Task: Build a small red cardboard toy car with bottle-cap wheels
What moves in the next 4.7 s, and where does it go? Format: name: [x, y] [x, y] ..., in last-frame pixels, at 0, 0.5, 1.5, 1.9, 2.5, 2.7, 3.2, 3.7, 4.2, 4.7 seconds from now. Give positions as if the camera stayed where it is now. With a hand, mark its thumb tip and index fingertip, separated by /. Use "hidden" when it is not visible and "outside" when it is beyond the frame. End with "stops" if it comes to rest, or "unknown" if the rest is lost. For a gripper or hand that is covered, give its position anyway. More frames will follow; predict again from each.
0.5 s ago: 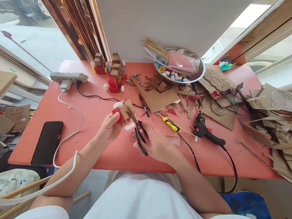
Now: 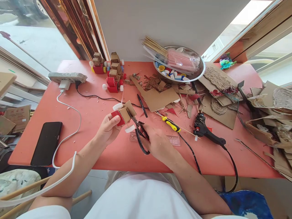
folded red cardboard car body: [123, 114] [126, 119] [126, 122] [126, 124] [123, 126] [121, 122] [121, 130] [113, 112] [114, 116] [113, 113]
axle assembly with white bottle-cap wheels: [124, 118] [125, 119] [127, 122] [128, 126] [124, 127] [124, 121] [122, 132] [116, 113] [116, 116] [115, 114]
black-handled scissors: [139, 129] [139, 131] [142, 133] [154, 133] [151, 135] [152, 134] [150, 137] [150, 135] [153, 134] [157, 129]
left hand: [120, 115]/[127, 112] [125, 121]/[129, 121] [127, 123]/[130, 122] [128, 126]/[128, 123] [129, 131]/[120, 129] [130, 125]/[124, 120] [127, 139]/[123, 136] [120, 118]/[110, 117] [116, 122]/[114, 116] [116, 119]/[114, 108]
right hand: [133, 133]/[135, 133] [133, 133]/[135, 131] [137, 134]/[140, 138] [146, 135]/[148, 137] [145, 137]/[150, 141] [147, 137]/[150, 138] [150, 141]/[152, 142] [150, 138]/[153, 136] [155, 137]/[154, 131] [165, 134]/[158, 130]

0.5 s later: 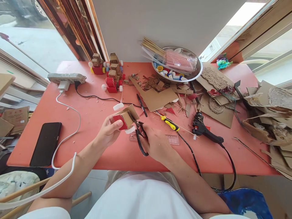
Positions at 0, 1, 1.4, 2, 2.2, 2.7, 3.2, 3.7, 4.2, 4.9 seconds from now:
folded red cardboard car body: [125, 119] [126, 122] [126, 123] [123, 125] [121, 122] [121, 130] [113, 112] [113, 116] [112, 113] [118, 112]
axle assembly with white bottle-cap wheels: [125, 119] [126, 122] [127, 125] [123, 127] [124, 120] [122, 131] [115, 113] [115, 117] [115, 114] [116, 113]
black-handled scissors: [139, 131] [142, 133] [154, 133] [150, 134] [151, 133] [150, 136] [149, 134] [153, 134] [157, 128] [159, 136]
left hand: [125, 120]/[129, 120] [127, 122]/[130, 122] [127, 125]/[127, 123] [129, 130]/[120, 129] [130, 124]/[124, 119] [127, 137]/[123, 135] [120, 118]/[110, 117] [116, 122]/[113, 116] [115, 119]/[114, 108] [111, 121]/[110, 106]
right hand: [133, 133]/[134, 131] [137, 134]/[139, 137] [145, 135]/[148, 136] [145, 137]/[149, 140] [147, 136]/[149, 137] [150, 141]/[151, 142] [149, 137]/[152, 136] [155, 137]/[153, 131] [164, 133]/[157, 130] [131, 127]/[124, 119]

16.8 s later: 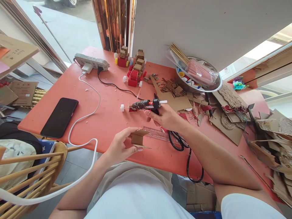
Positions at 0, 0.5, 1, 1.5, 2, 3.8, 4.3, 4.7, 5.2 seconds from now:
folded red cardboard car body: [138, 138] [138, 138] [138, 138] [138, 138] [138, 138] [138, 138] [137, 135] [143, 129] [147, 132]
black hot glue gun: [148, 105] [148, 108] [161, 102] [158, 103] [157, 103] [159, 110] [195, 125] [206, 129] [221, 134]
left hand: [143, 147]/[143, 131] [143, 147]/[143, 131] [142, 146]/[143, 131] [142, 146]/[143, 131] [142, 146]/[143, 131] [144, 147]/[142, 131] [142, 144]/[138, 129] [142, 133]/[140, 121] [154, 135]/[151, 132]
right hand: [138, 110]/[147, 118] [138, 112]/[148, 120] [150, 106]/[155, 115] [147, 106]/[152, 115] [146, 107]/[148, 114] [148, 114]/[159, 122] [181, 129]/[183, 122] unknown

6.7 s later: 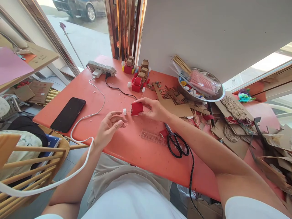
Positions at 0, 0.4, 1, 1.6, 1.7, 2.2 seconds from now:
left hand: [127, 121]/[122, 115] [128, 122]/[124, 116] [129, 119]/[126, 114] [131, 113]/[135, 108] [130, 113]/[134, 108] [131, 114]/[132, 106]

